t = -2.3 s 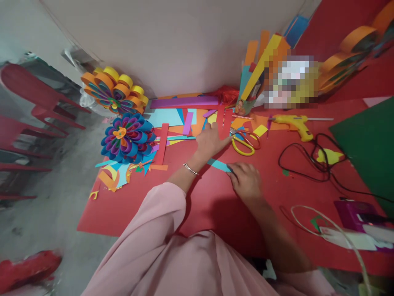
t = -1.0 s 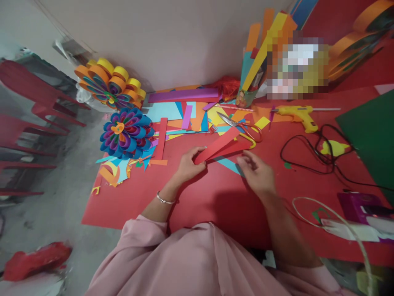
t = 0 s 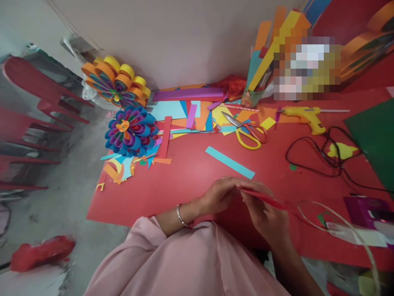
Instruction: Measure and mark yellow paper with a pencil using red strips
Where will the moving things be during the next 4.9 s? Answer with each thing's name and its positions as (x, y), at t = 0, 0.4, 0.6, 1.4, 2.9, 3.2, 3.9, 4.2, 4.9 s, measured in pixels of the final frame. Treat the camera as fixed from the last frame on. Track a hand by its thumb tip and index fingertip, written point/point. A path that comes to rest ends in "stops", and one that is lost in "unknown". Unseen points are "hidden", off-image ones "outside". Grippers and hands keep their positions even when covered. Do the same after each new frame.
bunch of red paper strips: (262, 197) (259, 196) (263, 190) (260, 187) (333, 53) (327, 57) (276, 58) (275, 65) (264, 72)
light blue paper strip: (230, 163) (230, 163) (230, 163) (230, 163) (230, 163) (230, 163) (230, 163) (230, 163) (233, 170)
left hand: (237, 190)/(252, 187) (241, 195)/(256, 192) (242, 195)/(254, 192) (242, 193)/(244, 185) (234, 166)/(236, 162) (234, 167)/(235, 163) (233, 166)/(235, 165) (233, 165)/(234, 165) (218, 167)/(216, 158)
right hand: (243, 191)/(237, 185) (244, 195)/(240, 192) (247, 194)/(241, 189) (241, 190)/(241, 188) (306, 68)/(285, 78) (303, 70)/(289, 89) (258, 84)/(255, 90) (254, 91)/(260, 90) (250, 178)/(250, 179)

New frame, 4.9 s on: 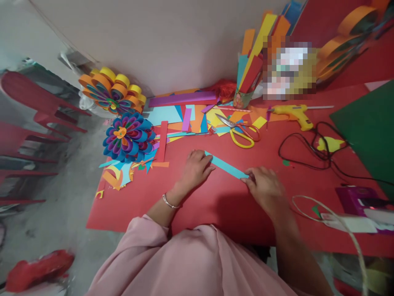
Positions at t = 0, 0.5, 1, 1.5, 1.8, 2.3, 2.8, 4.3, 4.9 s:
light blue paper strip: (227, 168) (231, 173) (228, 174) (220, 171) stops
yellow and red handled scissors: (239, 132) (239, 132) (235, 129) (236, 129) (239, 138) (246, 136) stops
long blue paper strip: (179, 112) (179, 112) (179, 112) (179, 112) (179, 112) (179, 112) (179, 112) (200, 121) (224, 149)
short purple paper strip: (187, 119) (187, 119) (187, 119) (187, 119) (187, 119) (187, 119) (190, 114) (192, 134) (203, 191)
single red paper strip: hidden hidden hidden hidden hidden hidden hidden (195, 130) (208, 161)
left hand: (215, 167)/(213, 159) (212, 169)/(212, 169) (209, 168)/(210, 167) (209, 167)/(210, 169) (208, 164)/(209, 167) (194, 130)/(191, 123) (198, 128)/(193, 121) (188, 145)/(192, 143) (208, 180)/(212, 179)
right hand: (247, 176)/(247, 177) (252, 177)/(247, 178) (247, 141)/(245, 130) (243, 138)/(246, 124) (243, 149)/(248, 138) (229, 159)/(226, 155) (224, 184)/(222, 174) unknown

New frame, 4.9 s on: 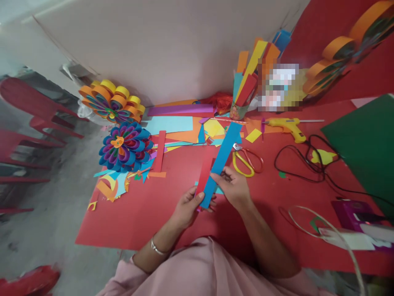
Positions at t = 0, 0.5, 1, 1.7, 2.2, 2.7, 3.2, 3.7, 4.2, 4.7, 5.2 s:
long blue paper strip: (221, 163) (221, 164) (219, 165) (213, 166) (210, 171) (236, 165) (251, 168) (252, 174) (248, 173) (211, 170) (200, 177)
short purple paper strip: (200, 206) (198, 178) (199, 180) (200, 183) (199, 188) (209, 185) hidden hidden hidden hidden hidden
single red paper strip: (205, 173) (211, 168) (212, 167) (206, 167) (203, 171) (220, 168) (229, 178) (230, 181) (237, 171) (203, 164) (190, 170)
right hand: (211, 172)/(213, 176) (215, 172)/(217, 178) (212, 175)/(214, 182) (209, 178)/(209, 182) (206, 183)/(209, 188) (225, 184)/(227, 184) (230, 186)/(237, 197) (231, 181)/(235, 190) (240, 170)/(242, 172) (219, 180)/(221, 174) (229, 194)/(223, 191)

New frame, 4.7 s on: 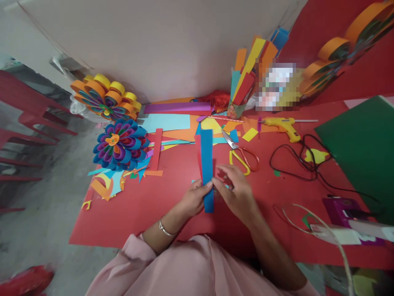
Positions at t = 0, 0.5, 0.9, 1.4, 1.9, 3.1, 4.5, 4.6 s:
light blue paper strip: (195, 183) (195, 183) (195, 183) (217, 191) (216, 194) (208, 190) stops
long blue paper strip: (207, 169) (196, 177) (204, 183) (212, 186) (212, 193) (205, 190) stops
short purple paper strip: hidden hidden hidden (219, 185) (219, 195) (215, 192) stops
single red paper strip: (199, 163) (187, 168) (195, 176) (205, 185) (213, 193) (206, 189) stops
left hand: (213, 182)/(218, 187) (198, 178)/(204, 172) (185, 182)/(184, 172) (212, 195)/(211, 183) (208, 190)/(206, 190) (183, 186)/(183, 184) (191, 187)/(189, 181) (189, 187)/(185, 181)
right hand: (216, 179)/(218, 173) (225, 192)/(219, 190) (230, 195)/(224, 189) (232, 196)/(228, 185) (232, 197)/(231, 199) (236, 199)/(233, 195) (232, 198)/(230, 196) (232, 198)/(230, 196)

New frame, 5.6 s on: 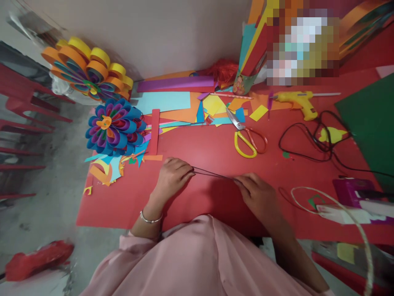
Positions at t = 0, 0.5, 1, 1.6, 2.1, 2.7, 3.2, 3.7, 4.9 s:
light blue paper strip: (214, 175) hidden hidden (203, 148) (204, 148) (212, 150) (210, 147) (206, 145) (206, 145)
long blue paper strip: (212, 173) (207, 144) (211, 146) (228, 147) (224, 152) (224, 152) (226, 154) (231, 154) (223, 152)
short purple paper strip: (220, 176) hidden hidden (210, 186) (208, 180) (212, 177) (212, 175) (210, 174) (205, 176)
single red paper strip: (212, 173) (207, 158) (200, 142) (210, 153) (213, 149) hidden hidden hidden (218, 146)
left hand: (194, 172)/(193, 169) (208, 159)/(211, 153) (218, 165)/(222, 166) (218, 164)/(224, 167) (220, 168)/(222, 167) (220, 168)/(226, 168) (215, 162)/(222, 166) (212, 161)/(222, 160) (207, 159)/(213, 163)
right hand: (238, 181)/(235, 179) (225, 175)/(224, 178) (225, 166)/(226, 164) (225, 156)/(226, 160) (222, 159)/(224, 161) (223, 159)/(224, 162) (223, 160)/(225, 165) (229, 158)/(230, 163) (226, 158)/(223, 160)

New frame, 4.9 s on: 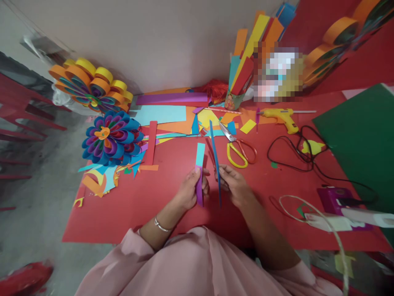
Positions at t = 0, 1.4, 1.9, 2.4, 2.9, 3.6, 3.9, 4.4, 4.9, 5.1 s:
light blue paper strip: (200, 155) (218, 199) (220, 187) (225, 183) (242, 174) (198, 145) (195, 145) (195, 141) (185, 110) (184, 118)
long blue paper strip: (216, 163) (233, 225) (227, 191) (245, 194) (269, 172) (186, 118) (183, 126) (180, 128) (175, 101) (175, 111)
short purple paper strip: (199, 186) (212, 195) (217, 186) (220, 185) (221, 178) (210, 169) (211, 171) (210, 158) (201, 125) (199, 125)
single red paper strip: (211, 156) hidden hidden hidden (255, 172) (193, 132) (188, 136) (187, 132) (178, 103) (177, 115)
left hand: (201, 169)/(207, 173) (229, 200)/(222, 190) (230, 186)/(230, 186) (228, 185)/(229, 184) (226, 189)/(219, 171) (211, 166)/(218, 165) (201, 155)/(207, 155) (194, 138)/(192, 143) (198, 147)/(199, 149) (204, 144)/(205, 139)
right hand: (218, 168)/(216, 170) (214, 201)/(211, 176) (213, 191)/(214, 167) (212, 189)/(214, 167) (229, 174)/(228, 163) (221, 176)/(224, 164) (219, 178)/(216, 177) (220, 164)/(217, 164) (211, 128)/(208, 129) (209, 124)/(206, 125)

